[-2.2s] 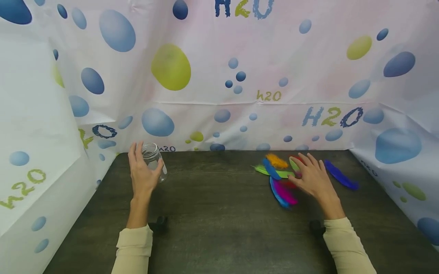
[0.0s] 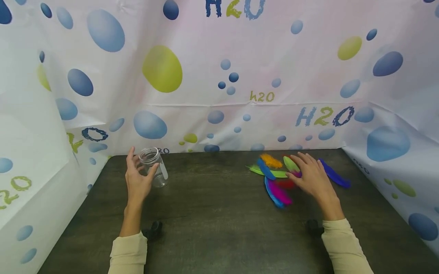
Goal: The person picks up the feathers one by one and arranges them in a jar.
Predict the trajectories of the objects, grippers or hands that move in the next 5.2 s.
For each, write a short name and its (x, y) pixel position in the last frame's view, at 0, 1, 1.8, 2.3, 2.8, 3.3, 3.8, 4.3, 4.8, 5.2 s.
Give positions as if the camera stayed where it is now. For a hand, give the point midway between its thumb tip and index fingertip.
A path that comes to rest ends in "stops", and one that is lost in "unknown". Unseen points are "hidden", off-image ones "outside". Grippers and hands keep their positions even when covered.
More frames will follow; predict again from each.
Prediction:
clear jar with white label: (154, 167) (158, 168) (159, 171) (161, 172) (163, 172) (164, 174) (167, 174) (171, 175) (174, 176) (176, 176)
left hand: (143, 156) (147, 158) (149, 159) (151, 160) (154, 161) (156, 162) (158, 162) (163, 162) (167, 164) (169, 164)

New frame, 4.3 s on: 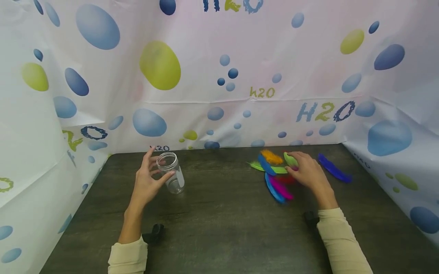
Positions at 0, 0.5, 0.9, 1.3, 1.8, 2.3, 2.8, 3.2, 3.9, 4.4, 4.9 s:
clear jar with white label: (171, 173) (175, 173) (177, 174) (180, 174) (182, 175) (184, 175) (186, 176) (188, 176) stops
left hand: (163, 160) (167, 162) (169, 162) (173, 163) (175, 164) (177, 164) (180, 165) (182, 165) stops
right hand: (287, 162) (292, 160) (291, 161) (289, 160) (288, 159) (287, 159) (286, 157) (285, 158) (280, 157) (278, 159) unknown

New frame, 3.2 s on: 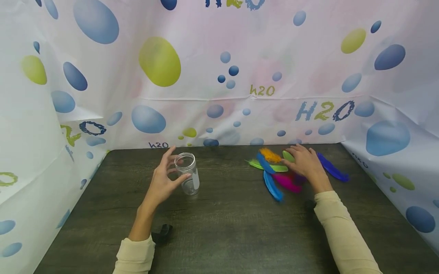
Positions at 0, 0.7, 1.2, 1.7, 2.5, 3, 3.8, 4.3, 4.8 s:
clear jar with white label: (187, 174) (188, 174) (189, 175) (190, 174) (195, 176) (198, 176) (202, 176) (204, 177) (207, 179)
left hand: (182, 162) (182, 163) (183, 163) (184, 163) (190, 164) (194, 165) (198, 164) (201, 165) (203, 166)

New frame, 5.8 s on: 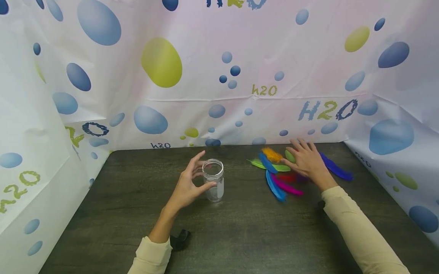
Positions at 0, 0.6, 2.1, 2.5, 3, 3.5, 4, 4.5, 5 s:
clear jar with white label: (214, 180) (216, 180) (218, 182) (219, 182) (220, 183) (224, 184) (227, 185) (230, 185) (233, 186)
left hand: (209, 168) (210, 169) (214, 171) (214, 171) (216, 171) (220, 172) (223, 173) (227, 174) (229, 175)

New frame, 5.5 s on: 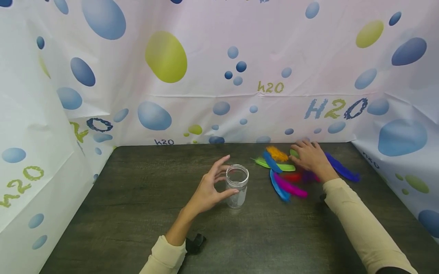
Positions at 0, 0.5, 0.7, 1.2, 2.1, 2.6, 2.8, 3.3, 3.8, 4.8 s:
light green feather: (295, 155) (295, 155) (295, 155) (295, 155) (296, 158) (298, 157) (298, 156) (297, 151) (300, 149) (292, 145)
right hand: (291, 152) (290, 152) (290, 153) (291, 152) (294, 156) (296, 150) (296, 145) (300, 133) (307, 127) (306, 120)

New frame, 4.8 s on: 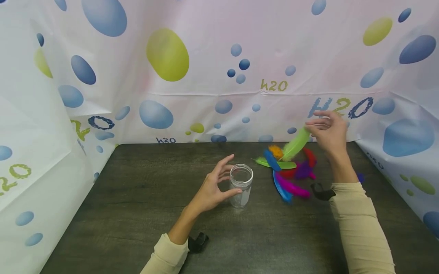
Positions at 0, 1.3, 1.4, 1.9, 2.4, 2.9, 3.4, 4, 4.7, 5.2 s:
light green feather: (296, 145) (274, 154) (274, 154) (264, 150) (253, 154) (246, 163) (243, 173) (241, 181) (240, 184) (240, 184)
right hand: (309, 119) (288, 122) (288, 121) (277, 115) (264, 120) (253, 129) (245, 147) (242, 156) (261, 141) (278, 136)

